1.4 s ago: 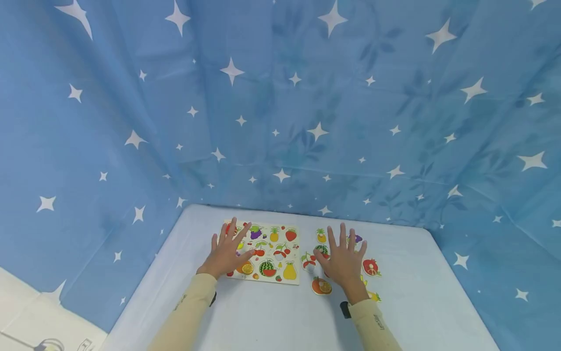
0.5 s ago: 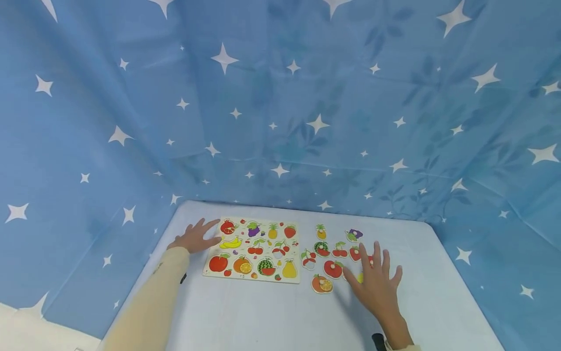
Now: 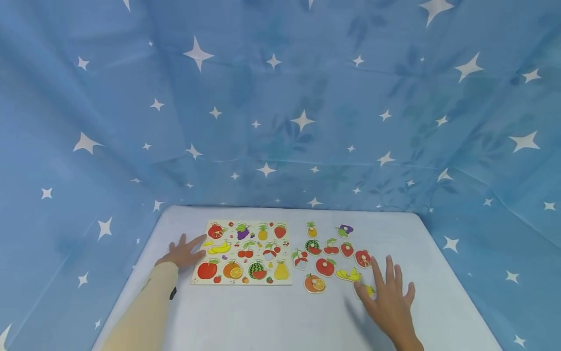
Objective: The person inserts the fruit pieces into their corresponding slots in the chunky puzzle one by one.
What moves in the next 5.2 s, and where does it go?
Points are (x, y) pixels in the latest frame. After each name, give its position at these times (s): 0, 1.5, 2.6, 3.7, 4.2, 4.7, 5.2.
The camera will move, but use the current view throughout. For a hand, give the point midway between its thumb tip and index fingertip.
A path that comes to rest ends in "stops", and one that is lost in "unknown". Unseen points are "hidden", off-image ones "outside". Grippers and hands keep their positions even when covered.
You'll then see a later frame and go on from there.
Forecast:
red pomegranate puzzle piece: (363, 258) (363, 258) (363, 256) (306, 225) (254, 218) (220, 225) (214, 228)
right hand: (368, 274) (370, 248) (366, 255) (310, 223) (256, 218) (223, 225) (216, 229)

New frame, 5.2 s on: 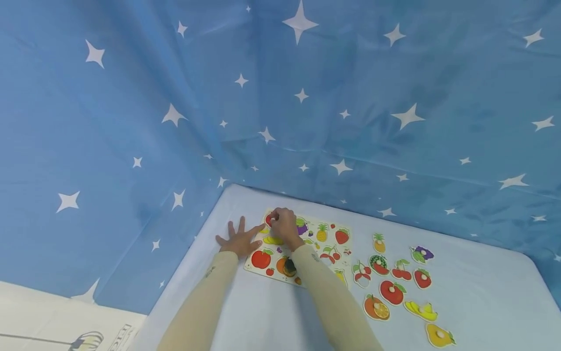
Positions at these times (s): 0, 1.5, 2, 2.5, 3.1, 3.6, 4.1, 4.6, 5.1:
purple grape puzzle piece: (422, 253) (422, 253) (422, 253) (422, 253) (422, 253) (424, 251) (418, 242) (385, 230) (337, 218)
right hand: (274, 220) (308, 201) (384, 210) (433, 241) (428, 253) (428, 252) (420, 245) (389, 233) (341, 221)

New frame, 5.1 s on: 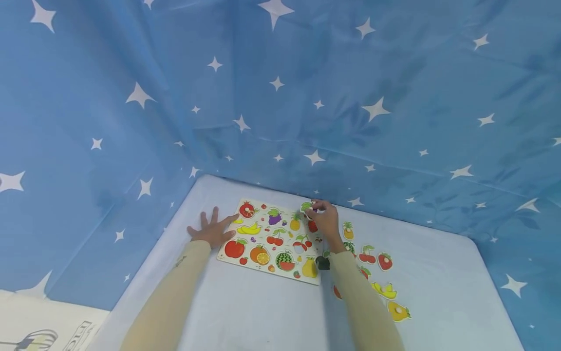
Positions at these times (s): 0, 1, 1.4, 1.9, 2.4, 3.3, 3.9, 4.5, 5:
purple grape puzzle piece: (309, 208) (275, 215) stops
pineapple puzzle piece: (348, 231) (348, 231) (348, 231) (348, 231) (348, 231) (348, 231) (348, 231) (347, 228) (334, 220)
right hand: (314, 211) (280, 214) (278, 215) (288, 199) (338, 204) (385, 230) (354, 227) (353, 227) (338, 219)

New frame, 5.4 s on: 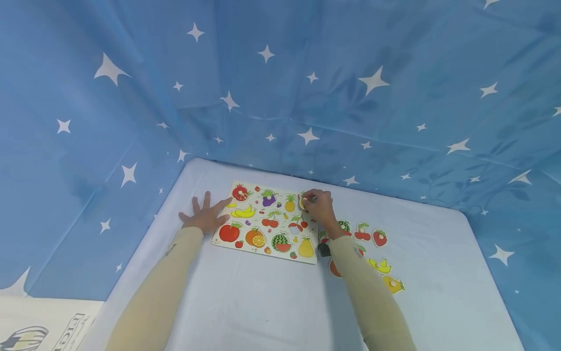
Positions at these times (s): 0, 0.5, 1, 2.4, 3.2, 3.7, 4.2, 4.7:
pineapple puzzle piece: (303, 201) (289, 201) stops
red strawberry puzzle piece: (380, 238) (380, 238) (380, 238) (380, 238) (380, 238) (381, 238) (382, 235) (377, 226)
right hand: (308, 199) (294, 200) (292, 202) (394, 205) (389, 234) (385, 237) (388, 234) (382, 225)

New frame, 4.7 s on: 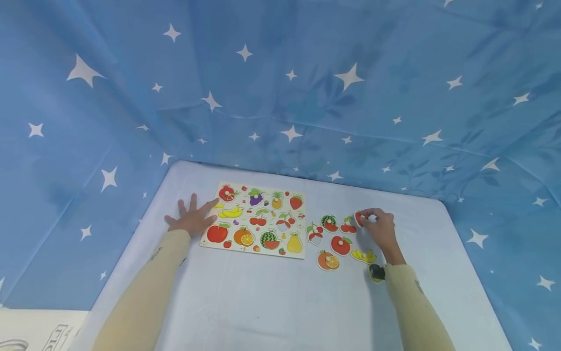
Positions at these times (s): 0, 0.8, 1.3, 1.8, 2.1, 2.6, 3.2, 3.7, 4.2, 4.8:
red strawberry puzzle piece: (361, 218) (332, 203) (310, 199) (296, 200) stops
right hand: (366, 217) (337, 202) (314, 198) (299, 198) (299, 200) (298, 201) (302, 184) (339, 187) (373, 199) (383, 210)

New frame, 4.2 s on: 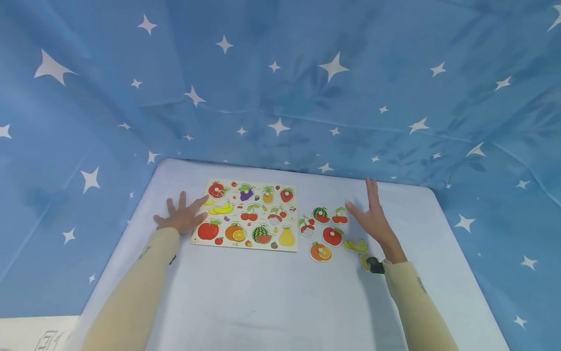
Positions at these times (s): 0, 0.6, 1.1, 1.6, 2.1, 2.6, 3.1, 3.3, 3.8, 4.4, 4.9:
yellow banana puzzle piece: (356, 246) (356, 246) (356, 246) (356, 246) (356, 246) (354, 244) (352, 242) (351, 237) (330, 220) (283, 198) (251, 197)
right hand: (362, 190) (371, 200) (365, 210) (356, 216) (354, 231) (358, 244) (360, 243) (358, 238) (339, 221) (293, 199) (258, 197)

